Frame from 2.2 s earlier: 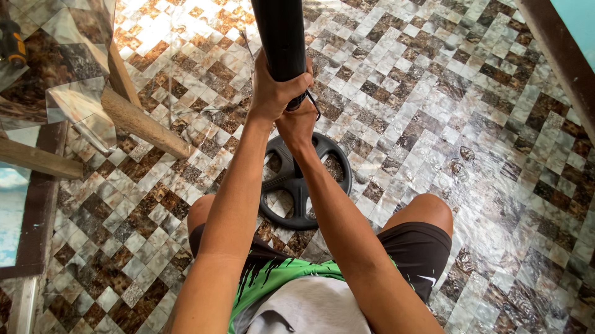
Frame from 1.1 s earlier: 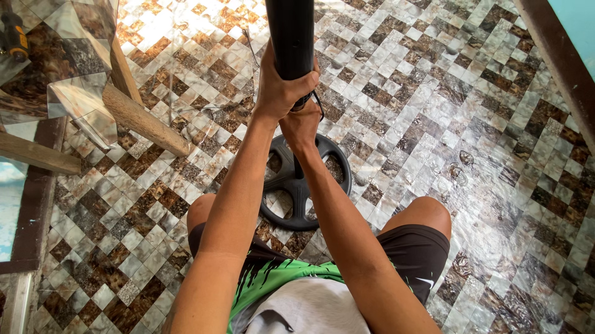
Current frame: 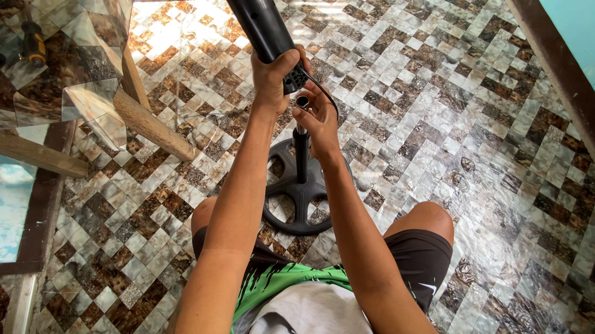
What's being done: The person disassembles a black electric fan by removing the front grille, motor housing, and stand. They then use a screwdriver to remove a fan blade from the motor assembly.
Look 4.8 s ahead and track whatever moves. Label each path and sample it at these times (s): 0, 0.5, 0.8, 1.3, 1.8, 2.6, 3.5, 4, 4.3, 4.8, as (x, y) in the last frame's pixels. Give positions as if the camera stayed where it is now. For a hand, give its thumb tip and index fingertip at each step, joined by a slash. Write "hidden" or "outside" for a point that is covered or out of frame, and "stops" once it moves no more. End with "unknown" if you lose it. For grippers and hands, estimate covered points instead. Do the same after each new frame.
black fan motor housing with neck: (265, 32) outside outside hidden hidden outside outside outside outside outside
black power cord: (329, 98) (305, 39) outside hidden hidden hidden hidden outside outside outside
left hand: (297, 54)/(292, 42) (259, 0)/(265, 5) outside unknown
right hand: (294, 111)/(304, 84) (327, 35)/(303, 54) outside unknown

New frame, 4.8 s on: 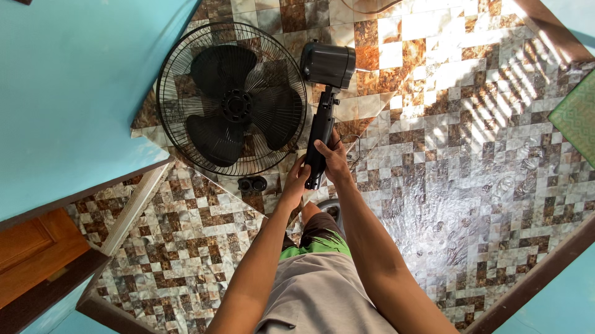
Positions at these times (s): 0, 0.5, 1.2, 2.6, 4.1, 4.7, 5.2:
black fan motor housing with neck: (325, 104) (322, 102) (318, 104) (314, 127) (314, 127) (315, 106) (316, 103)
black power cord: (341, 142) (337, 138) (344, 154) (339, 217) (302, 149) (313, 84) (288, 113)
left hand: (308, 165)/(308, 154) (306, 166)/(300, 158) (304, 169)/(297, 159) (317, 225)/(320, 220) (231, 122)/(242, 108) (301, 150)/(299, 135) (299, 149)/(296, 138)
right hand: (316, 142)/(322, 126) (311, 141)/(318, 125) (324, 148)/(324, 142) (368, 206)/(354, 200) (331, 172)/(330, 177) (311, 120)/(306, 126) (302, 126)/(318, 116)

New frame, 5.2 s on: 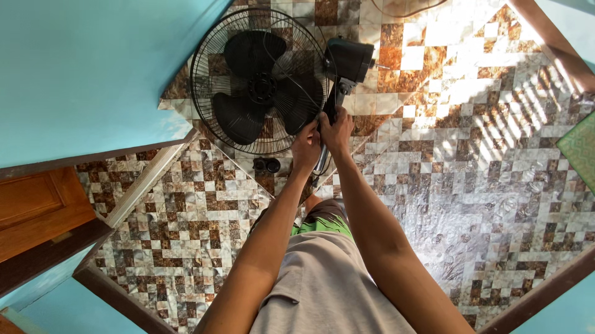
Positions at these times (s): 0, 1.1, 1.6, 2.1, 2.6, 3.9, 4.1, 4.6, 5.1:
black power cord: (311, 97) (353, 136) hidden hidden hidden hidden hidden hidden hidden
left hand: (317, 133)/(315, 123) (326, 201)/(329, 199) (306, 271)/(308, 268) (320, 323)/(321, 319) (315, 330)/(317, 324) (344, 276)/(351, 273) (348, 277)/(357, 266) (346, 276)/(355, 268) (343, 273)/(352, 261)
right hand: (322, 113)/(338, 105) (343, 192)/(343, 186) (311, 272)/(312, 266) (321, 329)/(322, 323) outside/(322, 331) (343, 266)/(351, 265) stops

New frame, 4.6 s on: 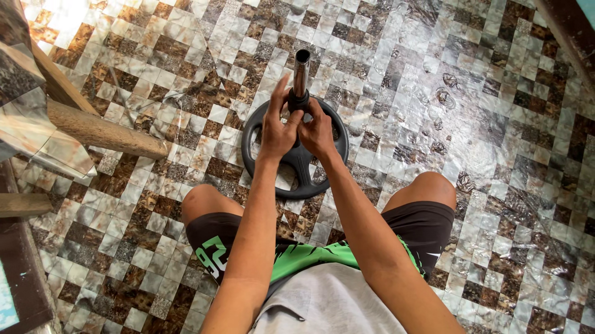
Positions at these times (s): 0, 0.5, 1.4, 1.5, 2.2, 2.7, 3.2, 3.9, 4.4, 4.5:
fan stand with round base and pole: (297, 135) (297, 135) (287, 132) (290, 131) (309, 132) (308, 134) (301, 137) (299, 138) (323, 149) (323, 151)
black plastic locking nut: hidden hidden hidden hidden hidden (341, 141) (332, 144) (330, 148) hidden hidden
left hand: (306, 109)/(284, 74) (303, 117)/(278, 84) (296, 122)/(282, 119) (292, 116)/(280, 114) (298, 106)/(290, 108) (317, 120)/(320, 122) (315, 135)/(316, 137) (304, 128)/(302, 133) (311, 128)/(307, 133) (312, 128)/(307, 133)
right hand: (299, 118)/(298, 98) (292, 117)/(296, 98) (361, 164)/(366, 163) (365, 159)/(370, 156) (348, 159)/(344, 137) (336, 129)/(334, 142) (320, 141)/(332, 136) (313, 145)/(330, 135) (335, 162)/(325, 160) (336, 161)/(327, 158)

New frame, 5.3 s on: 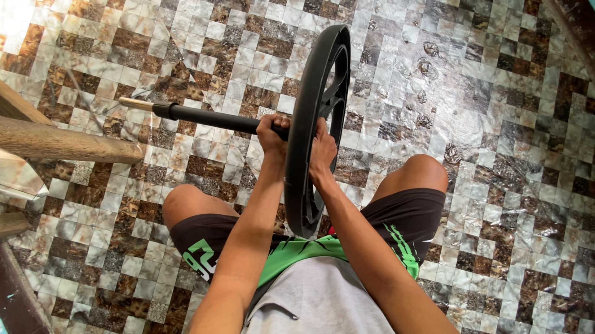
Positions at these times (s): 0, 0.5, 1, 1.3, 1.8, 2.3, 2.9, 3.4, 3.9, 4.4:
fan stand with round base and pole: (296, 130) (294, 120) (283, 122) (291, 117) (283, 126) (274, 117) (281, 128) (273, 136) stops
black plastic locking nut: hidden hidden hidden hidden hidden (292, 124) (302, 134) (295, 142) stops
left hand: (275, 114)/(273, 121) (270, 109)/(269, 116) (290, 116)/(289, 122) (265, 101)/(264, 109) (294, 118)/(288, 124) (277, 115)/(275, 122) (263, 113)/(264, 120) (271, 124)/(272, 126) (278, 129)/(278, 132) (276, 129)/(277, 133)
right hand: (308, 124)/(311, 133) (304, 120)/(315, 120) (300, 114)/(307, 124) (299, 113)/(310, 116) (300, 119)/(308, 127) (286, 139)/(285, 114) (291, 140)/(296, 121) (283, 137)/(295, 141) (288, 134)/(297, 133) (286, 139)/(298, 137)

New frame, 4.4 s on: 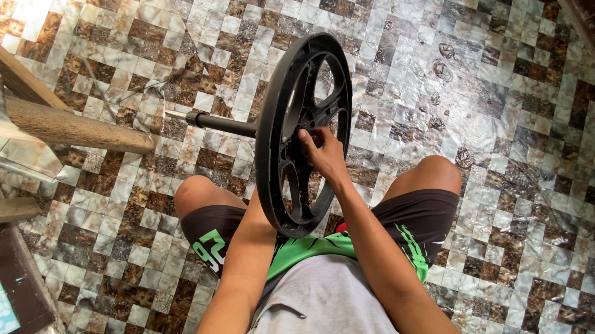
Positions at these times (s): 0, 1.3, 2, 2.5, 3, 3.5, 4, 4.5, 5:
fan stand with round base and pole: (284, 133) (288, 133) (290, 133) (289, 131) (288, 134) (288, 134) (287, 129) (302, 136) (315, 138)
black plastic locking nut: (312, 139) (313, 142) (314, 138) (310, 139) (308, 142) (309, 141) (316, 146) (330, 148) hidden
left hand: (290, 125)/(290, 129) (287, 120)/(286, 124) (287, 120)/(289, 126) (288, 121)/(288, 126) (285, 121)/(286, 124) (287, 122)/(288, 125) (286, 118)/(286, 128) (284, 114)/(280, 121) (301, 114)/(291, 115)
right hand: (300, 135)/(311, 133) (293, 147)/(306, 124) (299, 143)/(316, 118) (291, 152)/(309, 117) (302, 155)/(303, 128) (297, 143)/(304, 128) (322, 146)/(323, 137) (320, 143)/(320, 134) (318, 158)/(313, 152)

